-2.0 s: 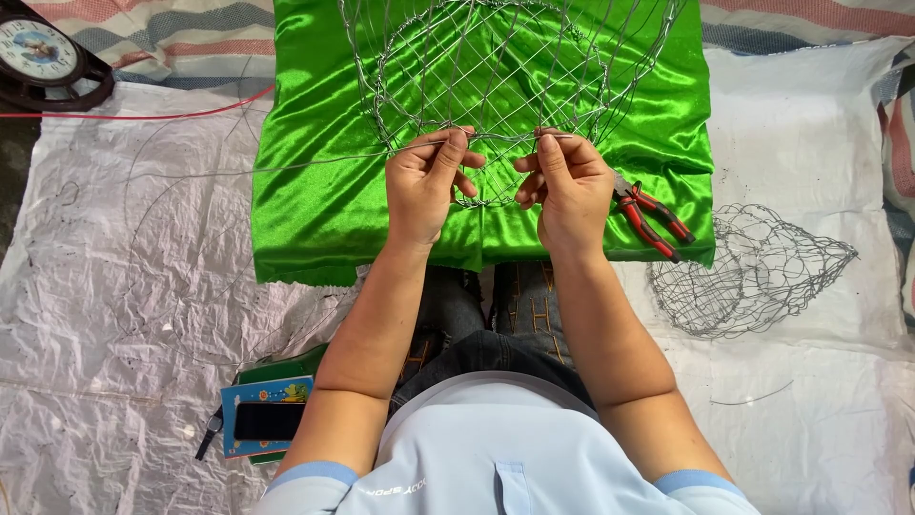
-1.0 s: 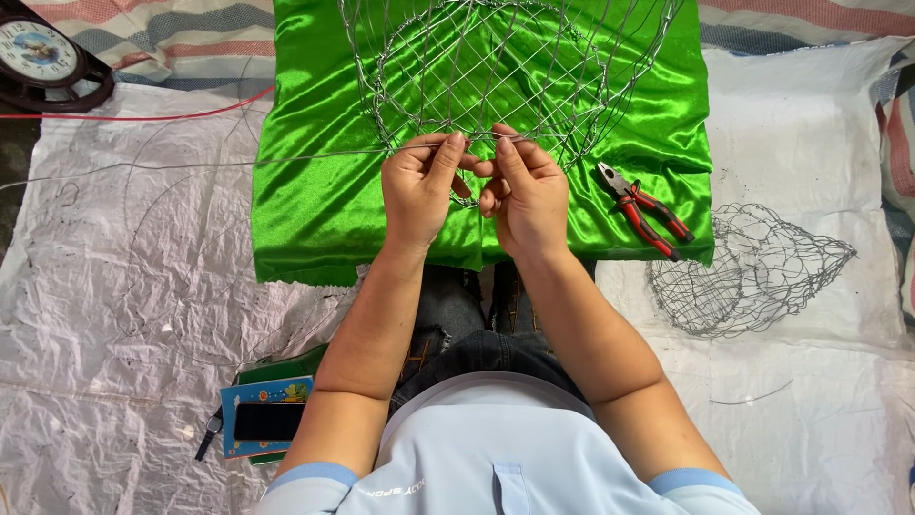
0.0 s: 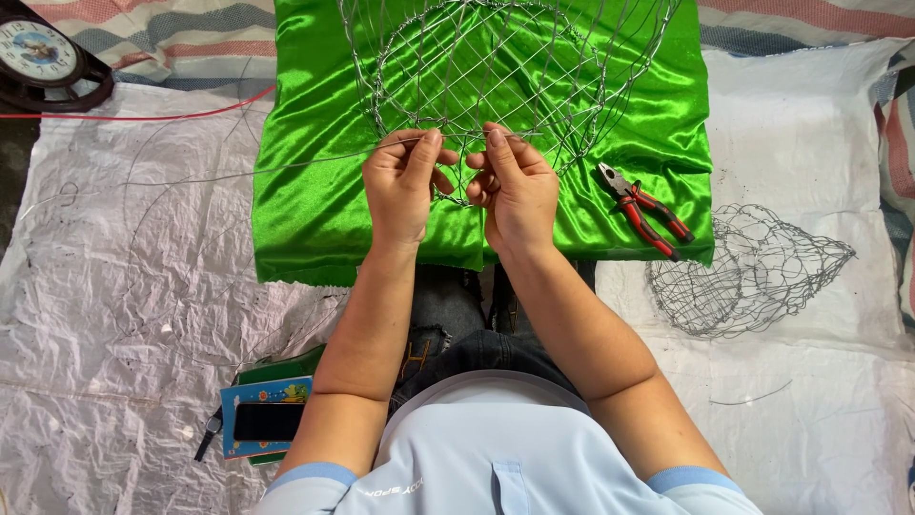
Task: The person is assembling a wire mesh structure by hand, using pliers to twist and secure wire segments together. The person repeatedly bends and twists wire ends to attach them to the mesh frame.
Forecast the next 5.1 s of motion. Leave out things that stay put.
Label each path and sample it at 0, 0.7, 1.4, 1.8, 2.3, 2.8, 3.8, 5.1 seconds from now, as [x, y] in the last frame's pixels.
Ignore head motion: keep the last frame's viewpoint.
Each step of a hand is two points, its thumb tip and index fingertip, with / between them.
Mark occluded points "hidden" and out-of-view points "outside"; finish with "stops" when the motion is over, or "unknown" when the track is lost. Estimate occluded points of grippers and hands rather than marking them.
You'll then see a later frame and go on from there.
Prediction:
long silver wire: [315, 163] [316, 172] [317, 181] [316, 154] [318, 177] [320, 151] [325, 181] [344, 232]
left hand: [435, 131]/[440, 137] [462, 136]/[464, 135] [467, 135]/[467, 143] [463, 129]/[463, 140] [466, 132]/[465, 148] [476, 156]/[470, 180] [455, 168]/[460, 170] [470, 205]/[471, 208]
right hand: [496, 134]/[488, 130] [509, 133]/[501, 129] [516, 140]/[508, 130] [514, 133]/[504, 130] [515, 135]/[507, 140] [536, 159]/[524, 160] [507, 210]/[507, 202] [533, 215]/[531, 197]

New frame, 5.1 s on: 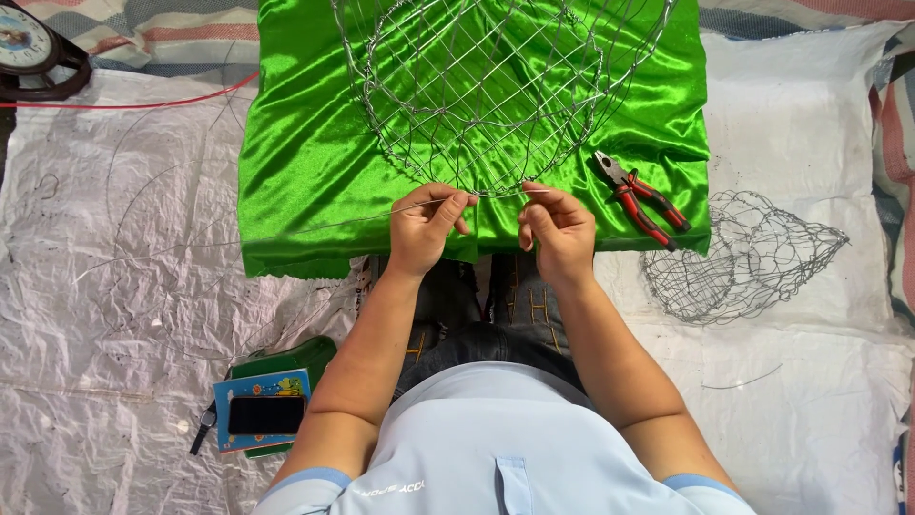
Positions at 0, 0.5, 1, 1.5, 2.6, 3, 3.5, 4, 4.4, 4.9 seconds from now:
red-handled pliers: [639, 197] [634, 197] [636, 202] [581, 275] [472, 221] [470, 216] [475, 218] [508, 227] [516, 228] [532, 243]
long silver wire: [336, 225] [305, 183] [295, 165] [288, 160] [283, 186] [283, 187] [296, 233] [315, 224] [340, 227] [383, 243]
left hand: [465, 195]/[467, 198] [449, 137]/[453, 146] [454, 135]/[456, 143] [455, 134]/[457, 140] [450, 141]/[446, 149] [445, 144]/[443, 154] [455, 171]/[453, 183] [482, 188]/[484, 192] [492, 192]/[493, 197] [513, 206]/[515, 215]
right hand: [530, 205]/[528, 186] [637, 196]/[657, 183] [623, 225]/[653, 190] [581, 297]/[563, 264] [460, 244]/[460, 207] [461, 241]/[467, 198] [465, 243]/[472, 197] [496, 248]/[506, 206] [498, 249]/[509, 207] [510, 267]/[513, 255]

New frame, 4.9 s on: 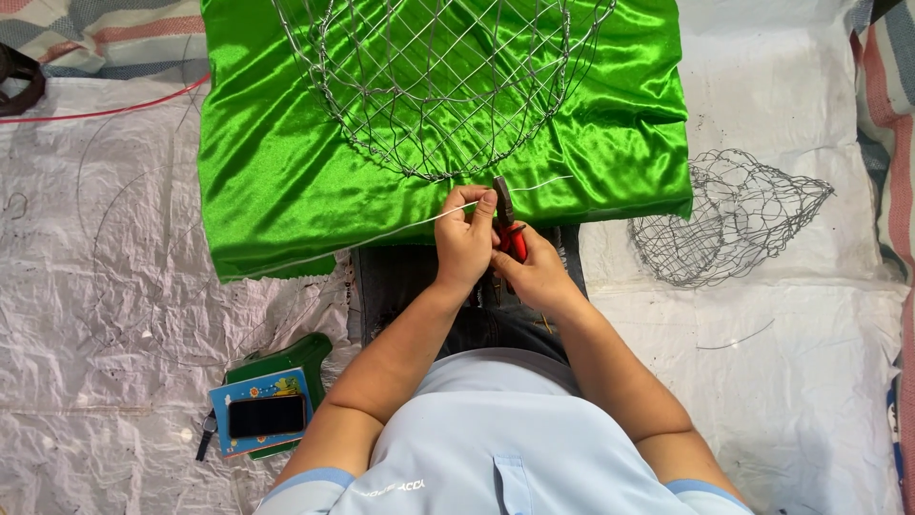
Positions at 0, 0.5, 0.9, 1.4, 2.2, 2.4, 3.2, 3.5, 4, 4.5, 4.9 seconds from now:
red-handled pliers: [510, 230] [516, 228] [513, 222] [619, 195] [628, 123] [640, 136] stops
long silver wire: [357, 243] [360, 249] [364, 242] [344, 235] [371, 254] [382, 257] [445, 262] [477, 272] [435, 279] [453, 271] [465, 270]
short silver wire piece: hidden hidden [571, 179] [571, 179] [571, 179] [571, 179] [571, 179] [571, 179] [566, 186] [567, 184] [552, 180]
left hand: [488, 194]/[491, 202] [494, 193]/[496, 202] [492, 189]/[495, 198] [490, 206]/[492, 215] [512, 227]/[519, 228] [521, 230]/[527, 231] [567, 327]/[572, 298] [492, 261]/[508, 249] [459, 252]/[475, 242] [475, 247]/[491, 235] [487, 248]/[501, 235]
right hand: [491, 256]/[493, 243] [499, 253]/[504, 255] [498, 245]/[504, 252] [598, 230]/[592, 210] [617, 145]/[645, 108] [587, 178]/[599, 183] [578, 208]/[584, 215] [592, 193]/[617, 161] [576, 188]/[585, 185] [567, 199]/[558, 194] [549, 186]/[545, 179]

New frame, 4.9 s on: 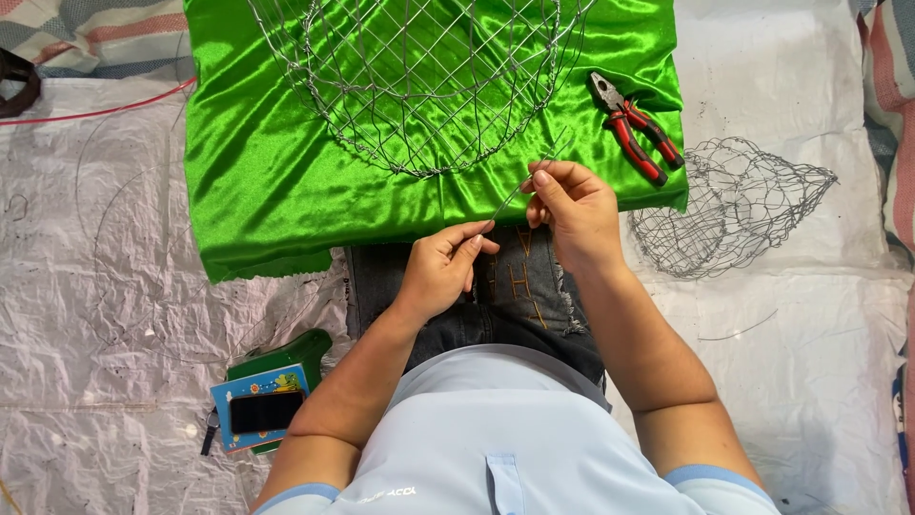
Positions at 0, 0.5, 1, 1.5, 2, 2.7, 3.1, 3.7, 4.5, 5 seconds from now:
red-handled pliers: [632, 126] [632, 126] [620, 108] [625, 129] [572, 223] [542, 215] [539, 212] [540, 210] [565, 224] [624, 116]
long silver wire: [455, 260] [454, 243] [452, 217] [435, 227] [437, 227] [429, 240] [424, 237] [422, 233] [410, 237] [382, 258]
short silver wire piece: [540, 166] [533, 179] [539, 145] [541, 142] [555, 153] stops
left hand: [476, 238]/[491, 223] [506, 212]/[507, 203] [516, 168]/[515, 172] [519, 162]/[515, 163] [511, 168]/[522, 157] [516, 183]/[515, 165] [515, 186]/[512, 166] [516, 186]/[510, 165] [501, 195]/[502, 179] [467, 199]/[480, 194]
right hand: [539, 173]/[535, 166] [529, 179]/[527, 175] [610, 149]/[638, 104] [626, 152]/[634, 112] [549, 247]/[551, 248] [530, 241]/[532, 234] [533, 243]/[531, 224] [524, 242]/[524, 237] [564, 269]/[533, 242] [608, 148]/[641, 104]

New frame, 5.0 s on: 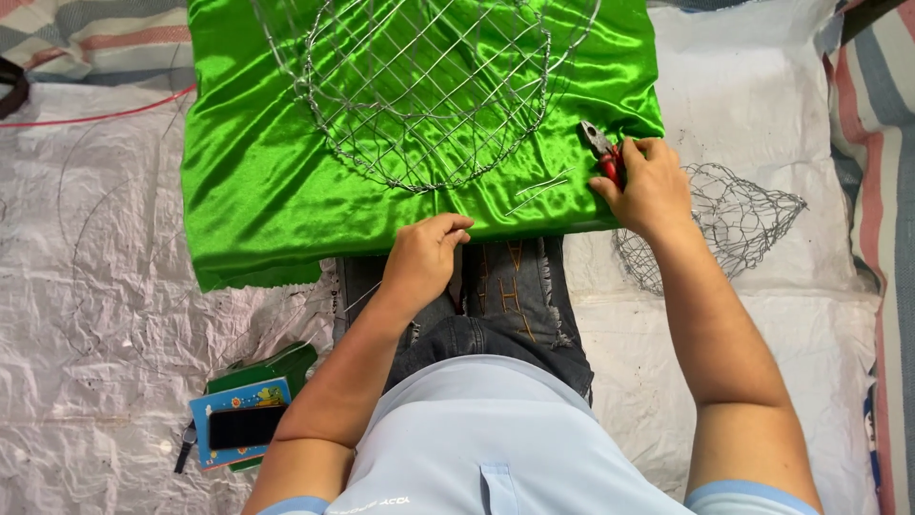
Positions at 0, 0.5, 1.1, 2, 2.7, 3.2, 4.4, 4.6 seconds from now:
red-handled pliers: [609, 159] [604, 187] stops
long silver wire: [375, 288] [385, 285] [391, 244] [433, 244] [441, 247] [437, 245] [457, 225] [490, 224]
short silver wire piece: [529, 202] [525, 206] [426, 147] [420, 121] [448, 121] [438, 119] [430, 126] [428, 128]
left hand: [460, 232]/[472, 227] [432, 234]/[442, 221] [423, 182]/[430, 162] [430, 117]/[444, 110] [432, 114]/[443, 115] [423, 111]/[438, 112] [438, 113]/[446, 121] [438, 119]/[443, 115]
right hand: [594, 184]/[625, 144] [535, 202]/[543, 197] [469, 128]/[445, 121] [458, 107]/[438, 108] [490, 128]/[497, 123] [479, 107]/[477, 107] [441, 209]/[449, 159] [486, 222]/[481, 201]

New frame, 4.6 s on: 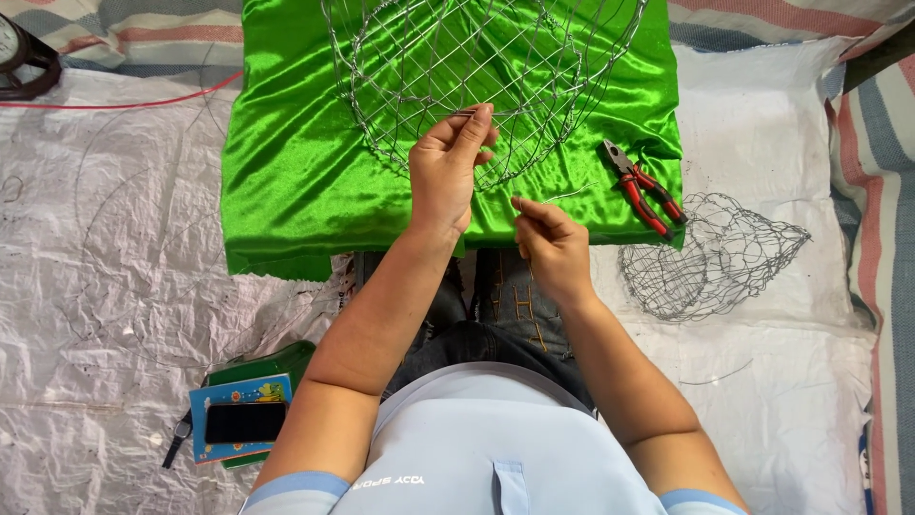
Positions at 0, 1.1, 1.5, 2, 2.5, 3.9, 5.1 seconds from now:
long silver wire: [522, 217] [502, 202] [508, 200] [515, 209] [514, 208] [489, 234] [489, 248]
left hand: [486, 111]/[488, 110] [481, 111]/[484, 107] [482, 109]/[484, 108] [482, 112]/[482, 110] [480, 113]/[483, 112] [491, 124]/[486, 121] [502, 129]/[493, 128]
right hand: [515, 218]/[513, 197] [499, 172]/[490, 156] [502, 171]/[493, 157] [506, 175]/[497, 163] [497, 149]/[520, 135] [527, 127]/[529, 125] [642, 181]/[671, 158]

